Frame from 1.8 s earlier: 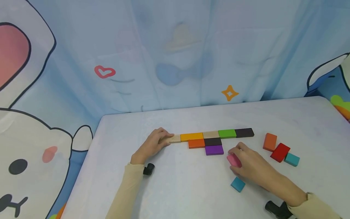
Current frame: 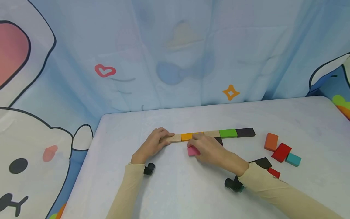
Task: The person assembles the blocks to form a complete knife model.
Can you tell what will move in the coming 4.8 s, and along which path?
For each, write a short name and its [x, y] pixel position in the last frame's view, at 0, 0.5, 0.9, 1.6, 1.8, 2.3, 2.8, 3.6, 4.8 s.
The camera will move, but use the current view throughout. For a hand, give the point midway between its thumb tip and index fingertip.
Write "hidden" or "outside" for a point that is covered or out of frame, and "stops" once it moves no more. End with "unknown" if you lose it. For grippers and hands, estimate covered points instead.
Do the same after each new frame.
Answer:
black rectangular block: [262, 163] [262, 163] [262, 163] [262, 163] [262, 163] [258, 165] [255, 165] [203, 158] [195, 158]
right hand: [202, 150] [202, 150] [203, 149] [237, 155] [248, 163] [261, 166] [258, 165] [210, 156] [204, 158]

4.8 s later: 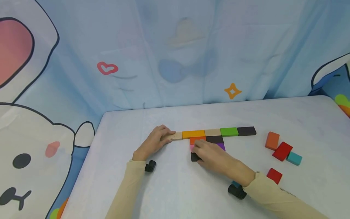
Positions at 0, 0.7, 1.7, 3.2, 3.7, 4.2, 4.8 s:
red rectangular block: [274, 176] [274, 176] [272, 185] [217, 157] stops
left hand: [183, 136] [185, 135] [211, 149] stops
right hand: [205, 156] [238, 160] [276, 185] [223, 157] [221, 156] [221, 157] [245, 148]

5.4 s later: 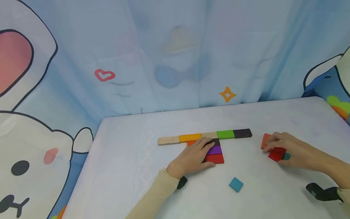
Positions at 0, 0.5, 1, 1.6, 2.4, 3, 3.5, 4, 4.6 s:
red rectangular block: [277, 154] [278, 154] [271, 145] [229, 141] [225, 142] stops
right hand: [276, 157] [281, 157] [273, 148] [235, 143] [231, 143] [231, 143] [258, 136] [271, 146] [271, 145]

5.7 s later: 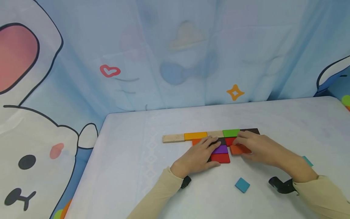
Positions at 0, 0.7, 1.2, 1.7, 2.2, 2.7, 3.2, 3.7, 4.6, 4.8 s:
teal square block: [308, 161] [308, 161] [308, 161] [308, 161] [308, 161] [300, 163] [265, 148] [250, 141] stops
right hand: [245, 150] [242, 150] [242, 150] [254, 148] [293, 165] [301, 162] [268, 150] [254, 143] stops

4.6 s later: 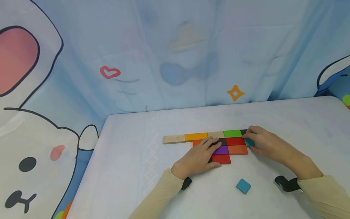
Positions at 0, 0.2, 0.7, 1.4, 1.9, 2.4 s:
teal square block: [243, 186] [243, 186] [243, 186] [245, 188] [245, 177] [238, 159]
right hand: [254, 143] [254, 143] [248, 158] [251, 191] [248, 179] [242, 160]

